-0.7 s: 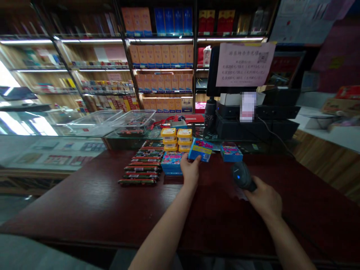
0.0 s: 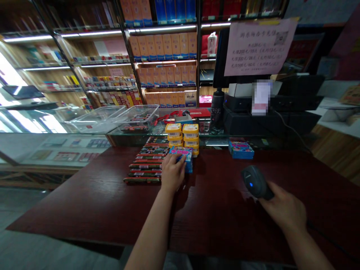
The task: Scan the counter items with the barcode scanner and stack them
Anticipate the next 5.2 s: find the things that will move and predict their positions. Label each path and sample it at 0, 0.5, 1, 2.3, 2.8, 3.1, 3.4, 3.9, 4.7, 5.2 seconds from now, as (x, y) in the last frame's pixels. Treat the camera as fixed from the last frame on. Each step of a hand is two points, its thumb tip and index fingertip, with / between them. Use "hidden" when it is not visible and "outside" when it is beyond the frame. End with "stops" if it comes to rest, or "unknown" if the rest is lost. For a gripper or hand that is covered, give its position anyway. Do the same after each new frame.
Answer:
handheld barcode scanner: (256, 183) (255, 181) (258, 179) (263, 187) (263, 185) (260, 174) (255, 180) (258, 183) (262, 179) (261, 179)
flat blue and pink box: (241, 146) (241, 146) (241, 146) (206, 155) (210, 155) (202, 140) (180, 151) (180, 152) (176, 150) (176, 150)
flat blue and pink box: hidden hidden hidden (241, 147) (241, 147) (241, 147) (241, 147) (241, 147) (242, 145) (232, 145)
left hand: (183, 164)/(187, 156) (187, 163)/(190, 155) (232, 161)/(240, 153) (213, 163)/(206, 160) (214, 162)/(208, 160) (197, 149)/(197, 145) (178, 156)/(183, 150) (182, 161)/(185, 153) (239, 157)/(246, 150) (229, 151)/(229, 151)
right hand: (261, 192)/(262, 184) (261, 191)/(263, 185) (266, 188)/(265, 186) (258, 197)/(256, 190) (259, 196)/(258, 188) (262, 184)/(265, 179) (260, 190)/(261, 182) (262, 193)/(263, 186) (270, 187)/(269, 185) (269, 188)/(269, 185)

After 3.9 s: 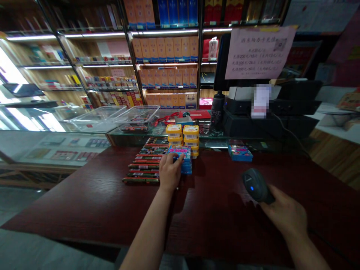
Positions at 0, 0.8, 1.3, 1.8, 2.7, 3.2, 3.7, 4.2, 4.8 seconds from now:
handheld barcode scanner: (257, 186) (261, 181) (261, 181) (264, 186) (255, 176) (254, 184) (256, 184) (260, 181) (262, 180)
flat blue and pink box: (240, 150) (242, 147) (232, 147) (208, 156) (208, 138) (180, 152) (179, 150) stops
left hand: (182, 162)/(185, 154) (239, 159)/(245, 153) (228, 153)/(229, 153) (215, 164)/(209, 161) (207, 148)/(203, 148) (176, 158)/(184, 150) (179, 159)/(183, 152) (212, 169)/(221, 162) (239, 160)/(243, 157)
right hand: (262, 196)/(263, 188) (269, 190)/(268, 187) (269, 191)/(268, 188) (260, 196)/(258, 187) (258, 186)/(260, 180) (260, 193)/(261, 186) (261, 194)/(265, 186) (266, 192)/(268, 187) (269, 189)/(269, 188)

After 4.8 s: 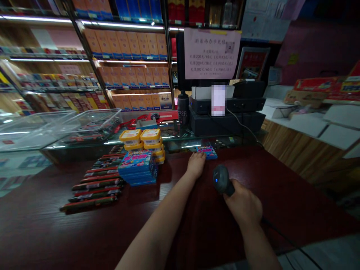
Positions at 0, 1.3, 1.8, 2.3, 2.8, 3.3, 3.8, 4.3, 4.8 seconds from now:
handheld barcode scanner: (222, 181) (219, 194) (217, 176) (218, 184) (218, 184) (219, 185) (221, 180) stops
flat blue and pink box: (206, 151) (173, 164) (175, 164) (147, 144) (136, 160) (137, 161) (134, 159) stops
flat blue and pink box: hidden (206, 156) (206, 156) (206, 156) (206, 156) (206, 156) (206, 156) (200, 157) (190, 163)
left hand: (205, 162)/(209, 158) (178, 175)/(173, 169) (178, 174)/(173, 169) (134, 159)/(137, 150) (130, 174)/(137, 164) (129, 175)/(134, 165) (195, 173)/(203, 167) (203, 166)/(201, 164) (196, 168)/(186, 164)
right hand: (227, 189)/(228, 187) (211, 207)/(217, 206) (219, 188)/(223, 182) (221, 193)/(224, 187) (221, 194)/(225, 186) (221, 193)/(224, 186) (226, 191)/(228, 185) stops

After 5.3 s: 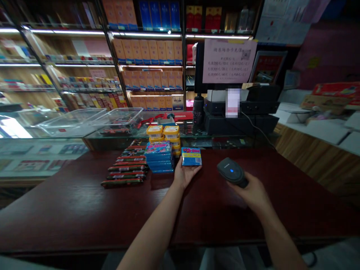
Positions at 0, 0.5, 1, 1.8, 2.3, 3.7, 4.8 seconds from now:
handheld barcode scanner: (232, 173) (235, 179) (228, 167) (226, 176) (226, 177) (225, 169) (231, 168)
flat blue and pink box: (191, 157) (191, 156) (192, 154) (156, 146) (155, 145) (191, 143) (188, 151)
left hand: (183, 156)/(191, 154) (183, 157)/(190, 154) (194, 156)/(192, 154) (161, 155)/(162, 146) (157, 153)/(155, 149) (186, 150)/(182, 151) (188, 158)/(187, 156)
right hand: (230, 181)/(232, 177) (227, 189)/(233, 192) (230, 176)/(234, 173) (229, 183)/(231, 178) (229, 184)/(231, 179) (227, 178)/(230, 171) (231, 176)/(234, 173)

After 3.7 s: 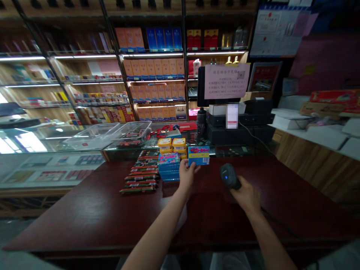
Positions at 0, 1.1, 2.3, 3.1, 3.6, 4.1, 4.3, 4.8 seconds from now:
handheld barcode scanner: (229, 177) (235, 176) (234, 179) (236, 183) (235, 181) stops
flat blue and pink box: (168, 158) (168, 158) (168, 158) (169, 161) (194, 162) stops
flat blue and pink box: (199, 155) (196, 162) (215, 160) stops
left hand: (195, 161)/(191, 162) (196, 167)/(194, 166) (208, 165)/(210, 163) (179, 169)/(178, 160) (188, 167)/(189, 165) (195, 168)/(192, 168) (195, 168)/(192, 168) (198, 168)/(193, 168)
right hand: (232, 185)/(234, 179) (235, 184)/(238, 181) (240, 186)/(240, 183) (239, 188)/(241, 186) (238, 187)/(240, 184) (229, 186)/(231, 183) (228, 189)/(231, 188) (233, 187)/(234, 183)

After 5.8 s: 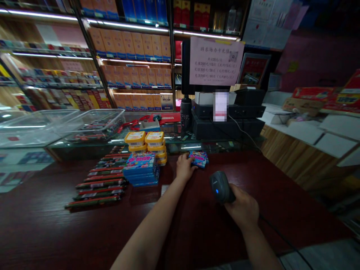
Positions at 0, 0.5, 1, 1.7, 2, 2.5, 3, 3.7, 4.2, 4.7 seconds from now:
handheld barcode scanner: (222, 188) (222, 187) (222, 189) (220, 190) (219, 189) (216, 193) (218, 198) (219, 188) stops
flat blue and pink box: (140, 160) (140, 160) (140, 160) (141, 166) (156, 164) (176, 166) (175, 165) (188, 161) (201, 154) (199, 155)
left hand: (196, 167)/(196, 161) (193, 162)/(195, 160) (182, 167)/(188, 163) (142, 179)/(146, 170) (148, 175)/(151, 170) (171, 173)/(168, 175) (171, 173)/(168, 174) (183, 168)/(185, 167) (200, 164)/(203, 158) (193, 161)/(193, 160)
right hand: (227, 195)/(226, 187) (227, 195)/(226, 187) (227, 197)/(228, 189) (225, 197)/(227, 193) (225, 197)/(226, 191) (211, 205)/(213, 197) (211, 211)/(215, 211) (225, 198)/(225, 192) stops

